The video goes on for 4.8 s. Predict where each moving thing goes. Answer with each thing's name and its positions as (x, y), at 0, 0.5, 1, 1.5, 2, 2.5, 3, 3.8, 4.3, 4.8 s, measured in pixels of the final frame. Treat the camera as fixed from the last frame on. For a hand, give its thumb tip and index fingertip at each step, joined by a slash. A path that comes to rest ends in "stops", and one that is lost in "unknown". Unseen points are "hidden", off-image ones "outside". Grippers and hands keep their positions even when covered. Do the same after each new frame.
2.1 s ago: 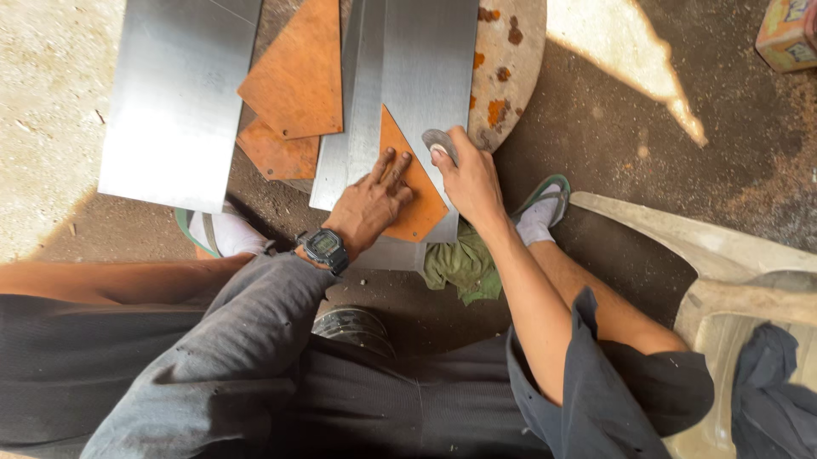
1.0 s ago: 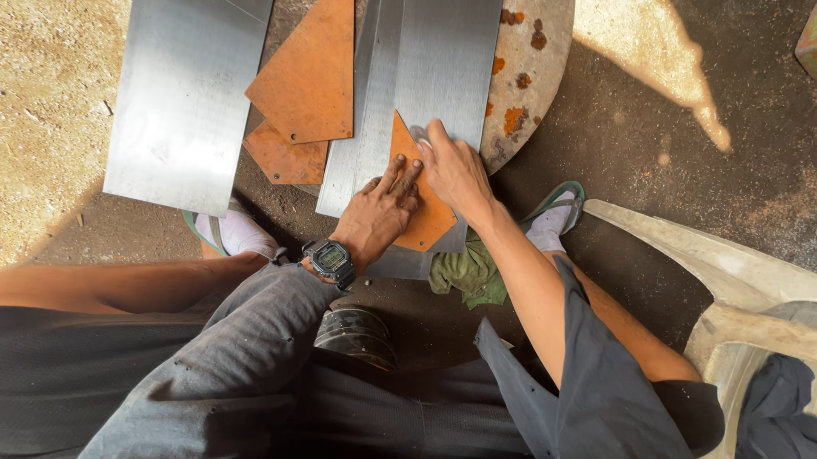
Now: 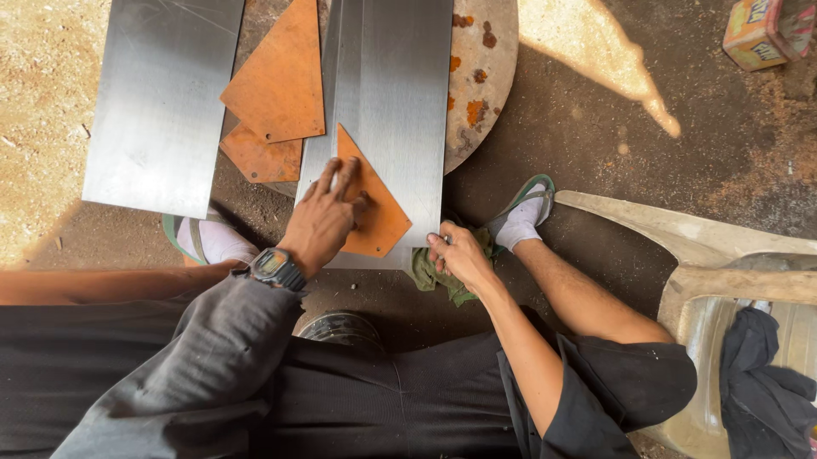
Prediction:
small orange pentagonal template: (370, 207) (335, 222) (356, 185) (403, 173) (396, 170) (404, 169) (405, 170) stops
long steel sheet: (402, 89) (397, 112) (390, 97) stops
small metal scribing tool: (443, 237) (438, 260) (461, 211) (443, 222) (444, 229) stops
left hand: (339, 214)/(358, 205) (318, 213)/(305, 181) (379, 200)/(383, 202) (386, 168)/(406, 153) (381, 194)/(392, 172) (398, 201)/(403, 174) (397, 201)/(407, 180) (378, 110)/(384, 68) (379, 143)/(383, 124) (397, 201)/(402, 172)
right hand: (430, 238)/(428, 245) (421, 265)/(424, 275) (432, 232)/(435, 213) (421, 234)/(428, 232) (419, 236)/(428, 235) (418, 241)/(426, 241) stops

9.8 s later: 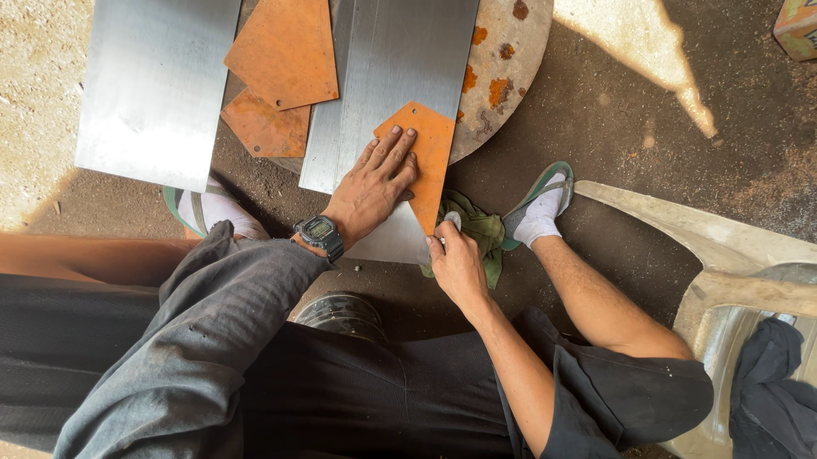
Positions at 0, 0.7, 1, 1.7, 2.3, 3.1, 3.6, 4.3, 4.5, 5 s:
small metal scribing tool: (451, 222) (452, 221) (451, 216) (447, 218) (465, 221) (455, 221) (464, 221) (431, 240) (433, 246) (437, 213)
left hand: (409, 192)/(414, 157) (397, 169)/(409, 133) unknown
right hand: (428, 238)/(435, 237) (426, 238)/(434, 224) (429, 233)/(436, 221) (426, 235)/(433, 222) (449, 238)/(447, 221) (428, 236)/(433, 226) (460, 234)/(467, 213) (429, 241)/(437, 246) (434, 249)/(440, 255) (439, 217)/(447, 218)

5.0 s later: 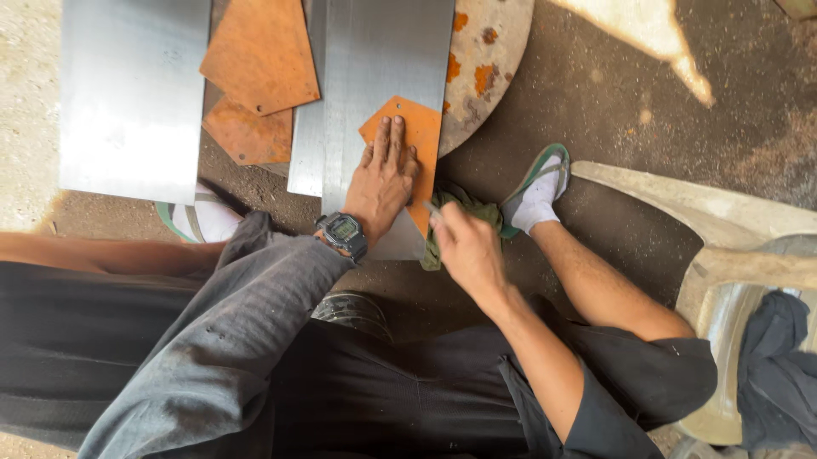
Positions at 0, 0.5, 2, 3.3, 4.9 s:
small orange pentagonal template: (410, 149) (404, 159) (405, 143) (319, 139) (346, 215)
long steel sheet: (387, 74) (387, 74) (387, 74) (385, 63) outside
small metal scribing tool: (434, 213) (363, 114) (400, 88) (426, 255) (504, 192)
left hand: (398, 175)/(408, 144) (397, 179)/(402, 148) (397, 176)/(404, 145) (331, 188)/(349, 164) outside
right hand: (436, 217)/(444, 217) (382, 114)/(368, 107) (407, 92)/(416, 89) (403, 265)/(403, 263) (486, 212)/(483, 190)

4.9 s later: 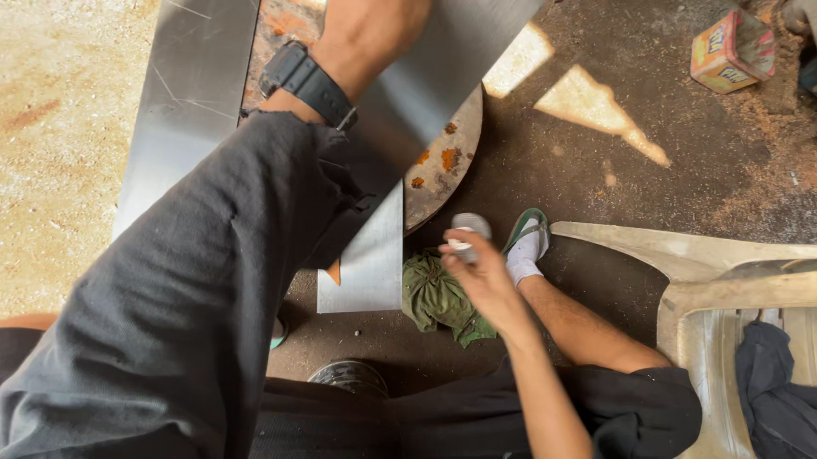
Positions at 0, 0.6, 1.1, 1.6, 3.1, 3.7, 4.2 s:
small orange pentagonal template: (332, 265) (332, 265) (305, 209) (300, 201) (303, 199) (300, 203) (300, 234)
long steel sheet: (428, 70) (386, 174) (380, 162) (371, 147) (377, 141) (375, 141) (372, 145)
small metal scribing tool: (467, 235) (446, 268) (438, 251) (428, 276) (435, 280) stops
left hand: (414, 0)/(409, 13) (353, 117)/(350, 121) (303, 230)/(323, 217) (297, 250)/(312, 221) (313, 254)/(348, 241) (320, 251)/(345, 242) (345, 208)/(330, 190)
right hand: (452, 253)/(450, 235) (427, 264)/(424, 265) (419, 247)/(418, 248) (425, 271)/(421, 276) (418, 284)/(420, 291) stops

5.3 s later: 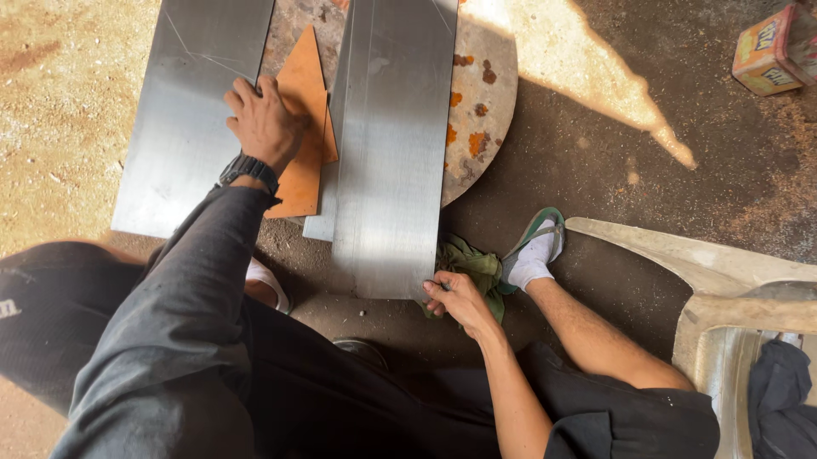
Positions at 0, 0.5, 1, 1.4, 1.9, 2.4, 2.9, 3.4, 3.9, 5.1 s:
large orange pentagonal template: (299, 108) (308, 100) (299, 31) (373, 185) (379, 215) (391, 222) (311, 139) (271, 116) (377, 184) (416, 234)
small metal scribing tool: (440, 283) (444, 285) (446, 283) (449, 279) (453, 272) (454, 270) (455, 272) (454, 275) (458, 267) (464, 261)
left hand: (302, 115)/(273, 85) (304, 98)/(277, 59) outside/(262, 4) (358, 158)/(370, 143) (357, 193)/(362, 178) (370, 200)/(378, 187) (275, 117)/(293, 90) (219, 90)/(231, 55) (345, 167)/(367, 138) (380, 262)/(410, 212)
right hand: (424, 284)/(423, 291) (425, 287)/(425, 295) (428, 285)/(427, 292) (432, 276)/(428, 283) (440, 266)/(436, 269) (440, 265)/(437, 266) (440, 270)/(436, 270) (439, 274)/(434, 277) (447, 272)/(443, 271) (448, 272)/(451, 264)

